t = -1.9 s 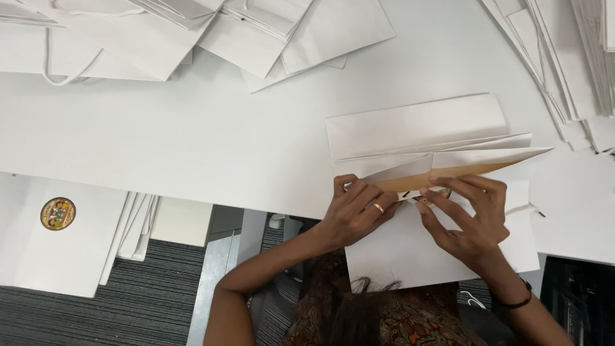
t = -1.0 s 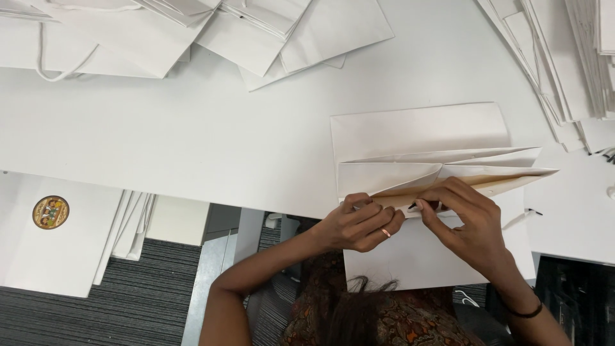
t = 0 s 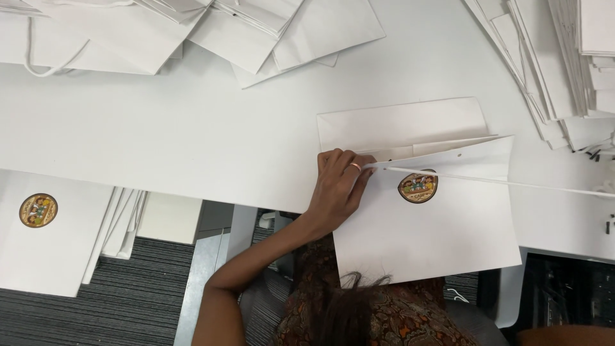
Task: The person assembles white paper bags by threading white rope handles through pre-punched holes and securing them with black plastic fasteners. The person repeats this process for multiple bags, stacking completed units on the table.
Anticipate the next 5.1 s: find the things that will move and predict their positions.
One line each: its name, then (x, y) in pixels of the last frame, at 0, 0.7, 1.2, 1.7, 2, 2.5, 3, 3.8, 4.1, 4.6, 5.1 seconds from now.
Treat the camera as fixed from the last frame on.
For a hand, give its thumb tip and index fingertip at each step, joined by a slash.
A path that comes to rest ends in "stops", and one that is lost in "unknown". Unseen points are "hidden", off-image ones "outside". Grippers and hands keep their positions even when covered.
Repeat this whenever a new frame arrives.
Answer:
white paper bag with round logo: (420, 187) (421, 190) (421, 189) (421, 189) (421, 191) (422, 193) (421, 196) (421, 203) (420, 199) (417, 201) (415, 208)
white rope handle with black tips: (468, 205) (439, 197) (441, 202) (450, 206) (450, 209) (449, 215) (438, 215) (436, 233) (438, 231) (435, 232) (431, 234)
white rope handle with black tips: hidden hidden hidden hidden hidden hidden hidden (602, 162) (597, 145) (604, 142) (461, 232)
left hand: (371, 173)/(368, 170) (375, 177)/(376, 171) (374, 180)/(374, 173) (380, 200)/(381, 194) (379, 201)/(381, 194) (380, 201)/(381, 196) (374, 189)/(377, 182) (373, 188)/(377, 178) (374, 192)/(380, 181) (371, 193)/(379, 180) (369, 188)/(375, 171)

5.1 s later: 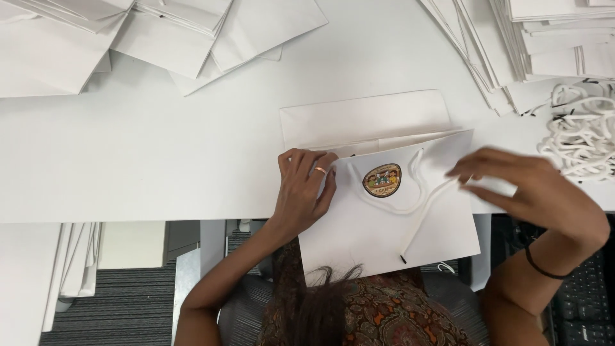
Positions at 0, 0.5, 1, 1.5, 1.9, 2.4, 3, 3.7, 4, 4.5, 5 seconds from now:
white paper bag with round logo: (379, 187) (380, 184) (376, 184) (377, 176) (379, 177) (378, 176) (381, 177) (384, 180) (364, 177) (367, 183) (368, 181)
white rope handle with black tips: (396, 211) (388, 208) (394, 214) (398, 219) (400, 222) (401, 222) (402, 222) (402, 223) (379, 220) (389, 229) (395, 230)
white rope handle with black tips: (428, 205) (445, 192) (438, 196) (430, 167) (429, 168) (435, 170) (465, 188) (440, 151) (473, 119) (367, 128) (358, 141)
left hand: (331, 174)/(334, 157) (334, 171)/(328, 149) (345, 186)/(346, 173) (361, 212)/(351, 207) (362, 217)/(351, 207) (361, 214)/(351, 207) (362, 213)/(351, 206) (350, 199)/(354, 189) (337, 185)/(359, 181) (389, 198)/(376, 150) (378, 194)/(379, 158)
right hand: (469, 182)/(457, 170) (411, 256)/(405, 252) (412, 176)/(407, 167) (365, 141)/(361, 135) (362, 162)/(358, 165) (366, 161)/(355, 160) (370, 174)/(360, 167) (432, 136)/(424, 136) (528, 109)/(514, 135) (559, 97)/(540, 110) (391, 138)/(374, 133)

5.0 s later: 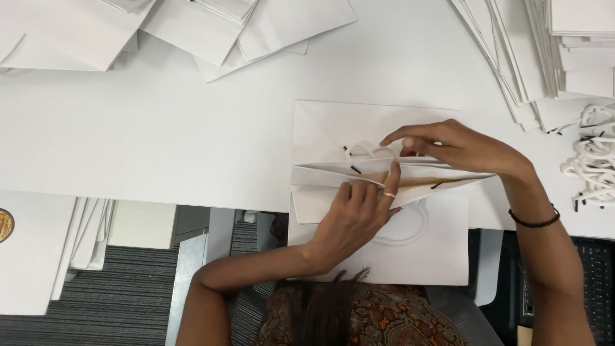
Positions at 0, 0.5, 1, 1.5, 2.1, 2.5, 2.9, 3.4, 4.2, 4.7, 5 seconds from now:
white rope handle with black tips: (404, 241) (414, 248) (420, 252) (421, 253) (420, 250) (419, 250) (421, 249) (418, 252) (415, 249) (403, 240) (394, 228)
white rope handle with black tips: (373, 150) (391, 150) (376, 148) (401, 152) (414, 173) (409, 171) (407, 169) (397, 173) (410, 174) (435, 175) (467, 168)
left hand: (389, 204)/(394, 169) (387, 234)/(397, 211) (393, 236)/(401, 214) (380, 225)/(398, 214) (391, 229)/(396, 215) (391, 229)/(395, 215) (393, 231)/(394, 217) (394, 231)/(394, 218) (392, 220)/(400, 209) (383, 201)/(390, 179) (325, 148)/(291, 114)
right hand: (407, 149)/(389, 143) (408, 140)/(397, 132) (364, 126)/(355, 111) (414, 119)/(406, 111) (455, 176)/(443, 168) (447, 183)/(436, 180) (445, 190)/(439, 184) (448, 202)/(437, 185) (452, 176)/(450, 174) (454, 177)/(450, 162) (478, 150)/(485, 153)

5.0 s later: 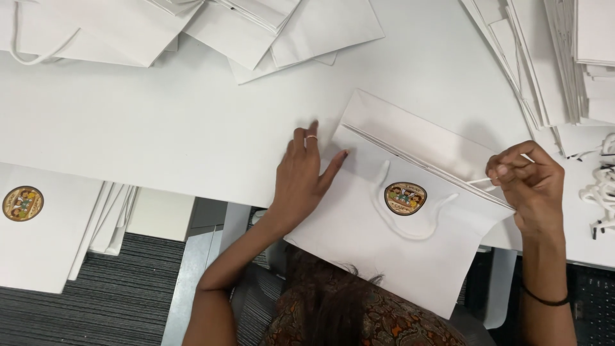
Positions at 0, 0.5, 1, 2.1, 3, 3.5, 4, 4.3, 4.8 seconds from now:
white paper bag with round logo: (404, 202) (343, 96) hidden hidden hidden hidden hidden hidden hidden
white rope handle with black tips: (408, 236) (360, 118) hidden hidden hidden hidden hidden hidden hidden
white paper bag with round logo: hidden hidden hidden (530, 76) (401, 157) (405, 175) (412, 178) (413, 181) (416, 181)
white rope handle with black tips: hidden hidden hidden hidden (614, 162) outside (448, 195) (372, 218) (377, 227)
left hand: (345, 153)/(315, 119) (254, 115)/(255, 137) (327, 138)/(337, 148) (363, 158)/(359, 146) (362, 172)/(367, 125) (360, 171)/(379, 142) (361, 164)/(369, 154) (369, 183)/(382, 169) (372, 185)/(382, 174)
right hand: (495, 167)/(502, 170) (546, 154)/(559, 160) (509, 166)/(505, 168) (492, 134)/(508, 133) (611, 162)/(610, 149) outside (482, 191)/(491, 178) (400, 188)/(399, 179) (397, 191)/(399, 180)

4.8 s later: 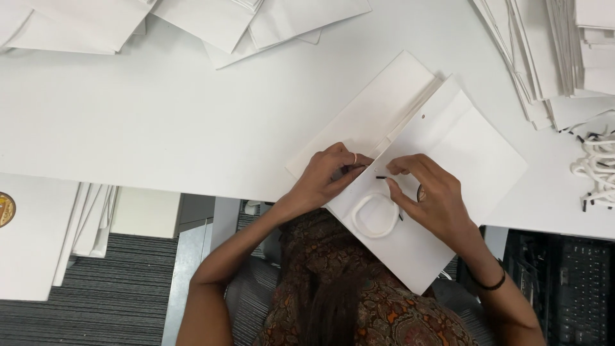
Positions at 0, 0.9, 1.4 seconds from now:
right hand: (388, 179)/(390, 168) (384, 181)/(385, 172) (398, 186)/(402, 179)

